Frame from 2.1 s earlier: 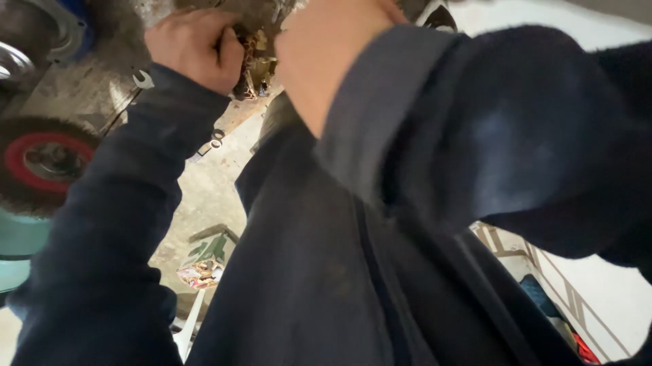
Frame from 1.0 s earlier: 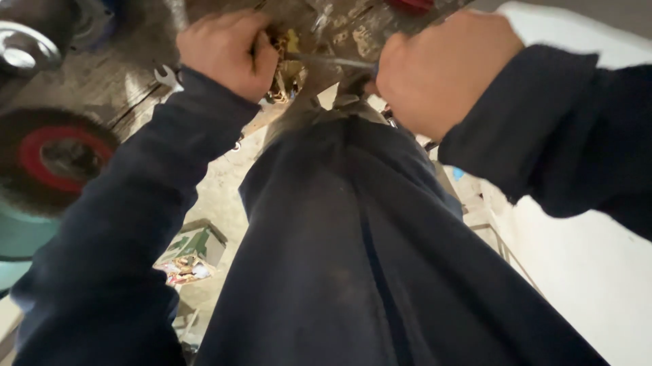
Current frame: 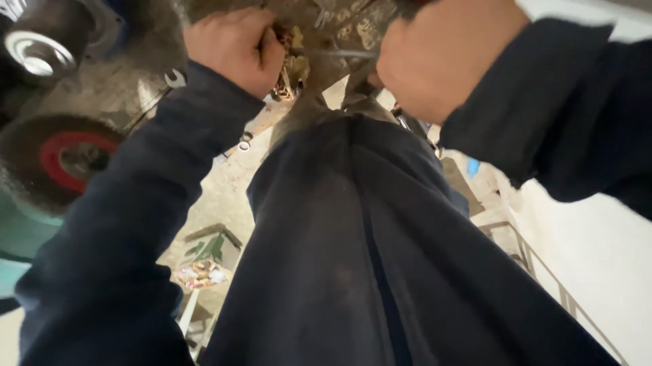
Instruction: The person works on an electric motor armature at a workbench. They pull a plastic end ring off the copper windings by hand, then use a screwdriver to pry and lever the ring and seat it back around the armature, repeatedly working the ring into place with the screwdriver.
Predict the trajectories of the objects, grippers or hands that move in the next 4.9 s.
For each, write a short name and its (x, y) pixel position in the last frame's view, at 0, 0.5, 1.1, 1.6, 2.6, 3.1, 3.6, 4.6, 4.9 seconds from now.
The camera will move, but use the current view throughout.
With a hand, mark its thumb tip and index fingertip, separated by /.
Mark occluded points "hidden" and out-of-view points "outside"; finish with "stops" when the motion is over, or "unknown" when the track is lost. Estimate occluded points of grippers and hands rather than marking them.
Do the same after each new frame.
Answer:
motor armature with copper windings: (273, 61) (271, 64) (293, 74) (260, 37) (265, 54) (262, 50) (259, 45) (248, 101) (253, 112)
yellowed plastic end ring: (295, 61) (293, 64) (315, 78) (282, 39) (290, 51) (282, 45) (281, 42) (278, 101) (280, 115)
blue-handled screwdriver: (372, 56) (370, 81) (410, 119) (318, 12) (320, 34) (297, 31) (324, 48) (311, 23) (307, 15)
left hand: (266, 36)/(269, 33) (262, 40)/(262, 33) (291, 47)/(293, 41) (238, 3)/outside (240, 23)/(243, 25) unknown
right hand: (392, 76)/(424, 60) (380, 98)/(415, 90) (412, 144)/(456, 131) (295, 48)/outside (303, 53)/(304, 52) (279, 62)/(278, 41) (301, 77)/(306, 47) unknown

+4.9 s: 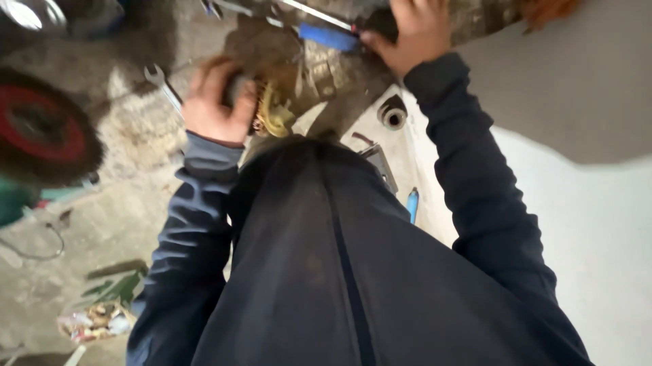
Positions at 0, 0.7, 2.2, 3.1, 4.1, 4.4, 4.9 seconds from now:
motor armature with copper windings: (248, 102) (254, 98) (231, 117) (238, 127) (241, 123) (242, 125) (250, 131)
yellowed plastic end ring: (272, 109) (276, 105) (223, 109) (239, 121) (244, 116) (248, 125) (251, 138)
left hand: (248, 84)/(236, 64) (260, 88)/(246, 68) (185, 102)/(194, 92) (214, 131)/(214, 108) (265, 135)/(257, 121) (273, 136)/(241, 118) (278, 132)/(234, 96)

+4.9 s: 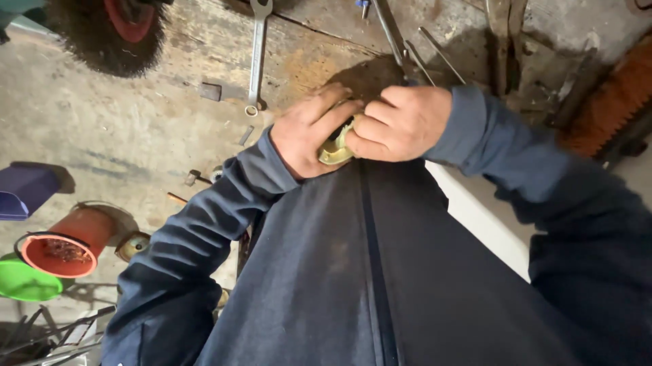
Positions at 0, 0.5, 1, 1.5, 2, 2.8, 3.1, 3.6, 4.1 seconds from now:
motor armature with copper windings: (334, 134) (341, 127) (342, 124) (333, 128) (353, 139) (469, 236) (414, 201) (368, 188) (342, 163)
yellowed plastic end ring: (336, 144) (337, 138) (334, 141) (345, 143) (357, 144) (436, 270) (406, 223) (353, 197) (358, 160)
left hand: (351, 152)/(358, 102) (351, 155)/(351, 106) (344, 177)/(333, 130) (342, 151)/(330, 127) (352, 170)/(344, 163) (395, 239)/(402, 233) (376, 203)/(396, 191) (345, 217)/(351, 111) (350, 210)/(338, 115)
right hand: (360, 136)/(352, 126) (350, 146)/(350, 113) (361, 130)/(352, 93) (313, 154)/(314, 74) (349, 176)/(346, 99) (450, 260)/(480, 185) (400, 236)/(421, 157) (363, 229)/(377, 146) (358, 243)/(412, 112)

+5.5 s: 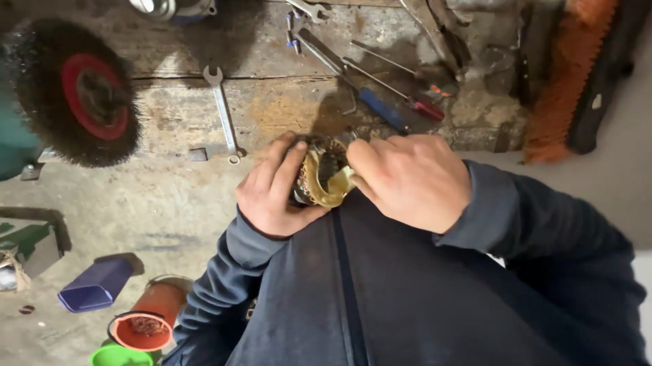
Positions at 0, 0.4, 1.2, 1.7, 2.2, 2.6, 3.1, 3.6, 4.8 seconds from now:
motor armature with copper windings: (316, 175) (327, 186) (336, 192) (294, 173) (298, 172) (282, 168) (290, 217) (296, 242) (300, 223)
yellowed plastic end ring: (330, 177) (352, 184) (357, 195) (407, 153) (426, 174) (431, 168) (409, 97) (399, 96) (478, 17)
left hand: (330, 197)/(303, 143) (336, 202)/(324, 146) (342, 207)/(337, 159) (304, 207)/(269, 154) (298, 203)/(289, 143) (289, 201)/(271, 137) (274, 253)/(280, 170) (281, 271)/(301, 208) (292, 254)/(299, 180)
right hand: (358, 172)/(371, 159) (355, 174)/(338, 140) (367, 178)/(360, 174) (415, 147)/(440, 145) (423, 152)/(434, 154) (428, 152)/(447, 151) (428, 90)/(446, 88) (416, 87)/(428, 74) (496, 43)/(506, 23)

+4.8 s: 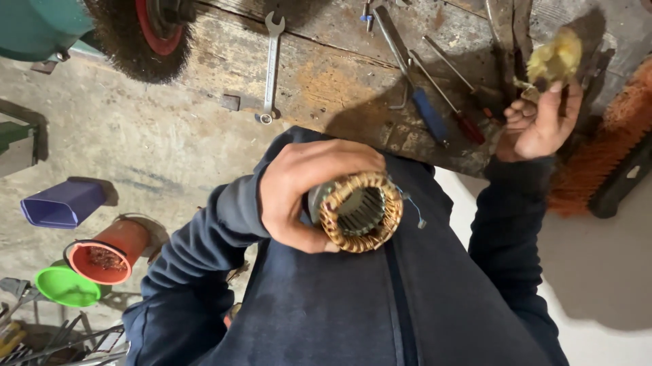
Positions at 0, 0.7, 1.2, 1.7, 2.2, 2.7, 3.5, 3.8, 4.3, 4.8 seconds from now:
motor armature with copper windings: (356, 210) (340, 152) (364, 134) (362, 129) (356, 128) (364, 156) (352, 156) (349, 157) (362, 165) (380, 199)
left hand: (333, 239)/(372, 168) (294, 133)/(341, 119) (319, 124)/(357, 127) (330, 118)/(355, 129) (338, 159)/(338, 109) (349, 202)/(353, 145) (341, 191)/(350, 158) (338, 178)/(346, 144) (343, 194)/(345, 173) (368, 256)/(388, 135)
right hand: (557, 89)/(569, 73) (390, 192)/(426, 119) (365, 167)/(393, 98) (370, 142)/(393, 99) (383, 148)/(397, 100) (400, 149)/(394, 111) (374, 194)/(415, 125) (360, 199)/(393, 127) (369, 206)/(407, 158) (386, 236)/(398, 175)

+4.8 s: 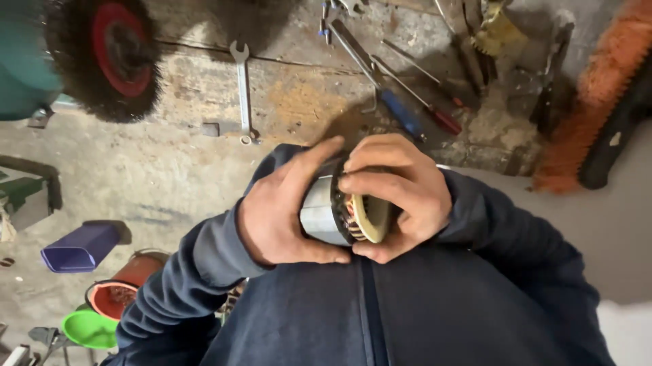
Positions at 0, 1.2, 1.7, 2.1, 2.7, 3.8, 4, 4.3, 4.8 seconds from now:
motor armature with copper windings: (341, 206) (335, 209) (344, 200) (348, 210) (351, 213) (328, 218) (324, 221) (318, 216) (307, 190)
left hand: (343, 263)/(338, 146) (310, 251)/(331, 164) (344, 213)/(355, 146) (345, 191)/(364, 165) (342, 207)/(365, 167) (348, 209)/(348, 188) (347, 213)/(350, 187) (330, 192)/(338, 183) (278, 132)/(325, 160)
right hand: (354, 241)/(350, 182) (394, 198)/(371, 159) (360, 192)/(388, 174) (369, 201)/(405, 191) (372, 204)/(411, 193) (348, 207)/(374, 190) (345, 214)/(375, 197) (339, 205)/(358, 183) (383, 148)/(405, 146)

